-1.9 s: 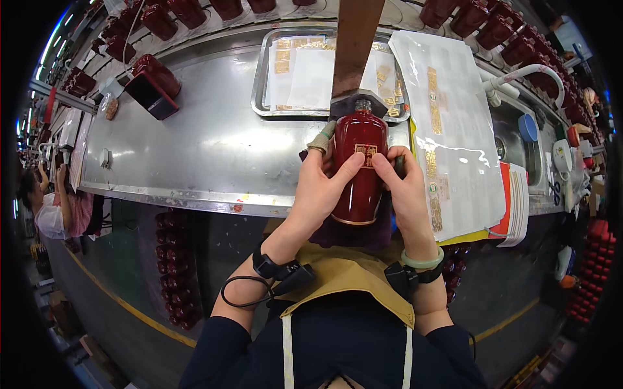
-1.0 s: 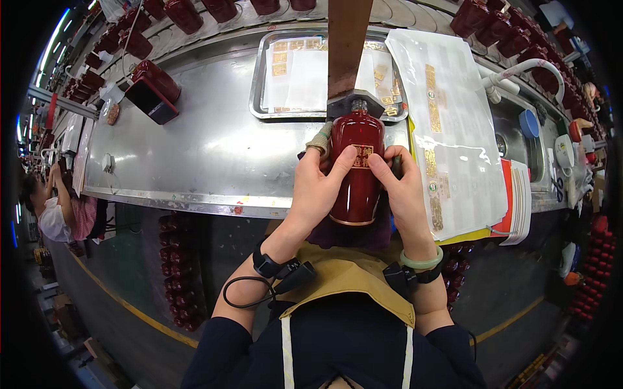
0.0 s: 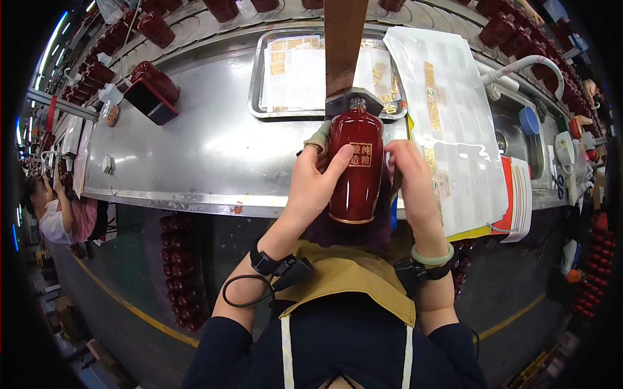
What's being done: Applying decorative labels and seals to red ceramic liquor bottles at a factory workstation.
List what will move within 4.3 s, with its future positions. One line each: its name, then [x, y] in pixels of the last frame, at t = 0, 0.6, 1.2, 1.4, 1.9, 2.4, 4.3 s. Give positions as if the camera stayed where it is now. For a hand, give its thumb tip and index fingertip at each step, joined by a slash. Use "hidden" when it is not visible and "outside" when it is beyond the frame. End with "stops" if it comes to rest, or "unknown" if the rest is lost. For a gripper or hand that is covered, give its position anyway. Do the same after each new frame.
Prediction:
red ceramic bottle with gold label: [355, 165] [354, 164] [354, 164] [352, 169] [353, 166] [354, 162] [436, 295]
small dark green scraper: [372, 170] [338, 180] [368, 134] [329, 164] [363, 130] [399, 80] hidden
left hand: [351, 148]/[338, 127] [304, 125]/[318, 118] [290, 140]/[311, 131] [292, 140]/[313, 130] [293, 146]/[318, 138] [327, 143]/[333, 141] [375, 200]/[376, 185]
right hand: [390, 150]/[387, 149] [359, 170]/[347, 157] [380, 161]/[372, 157] [345, 163]/[337, 150] [377, 148]/[368, 139] [407, 88]/[406, 77] [434, 298]/[433, 297]

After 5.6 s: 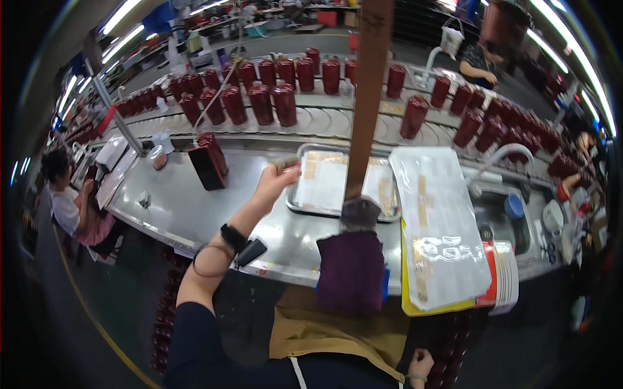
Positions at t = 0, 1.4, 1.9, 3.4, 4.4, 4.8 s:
plain red ceramic bottle: hidden [353, 266] [391, 252] hidden hidden hidden
plain red ceramic bottle: hidden hidden hidden [313, 117] [359, 255] [357, 248]
left hand: [295, 170]/[295, 161] [338, 236]/[357, 242] [384, 262]/[373, 223] [316, 122]/[308, 112] [358, 241]/[356, 239] [363, 240]/[352, 230]
right hand: [416, 352]/[417, 351] [343, 315]/[376, 255] [369, 289]/[381, 254] [423, 147]/[435, 130] [347, 299]/[380, 247] [349, 289]/[380, 241]

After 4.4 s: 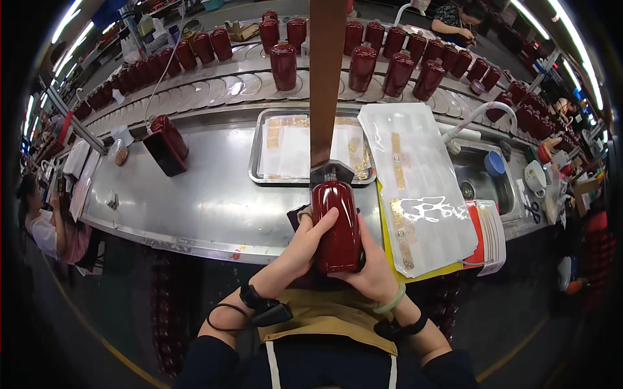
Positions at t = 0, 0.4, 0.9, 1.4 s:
plain red ceramic bottle: [336, 225] [332, 218] [327, 217] [323, 218]
left hand: [333, 210]/[330, 207] [338, 209]/[325, 198] [328, 260]/[314, 212] [323, 256]/[317, 215]
right hand: [329, 275]/[358, 214] [330, 263]/[357, 208] [411, 239]/[418, 226] [470, 269]/[474, 262]

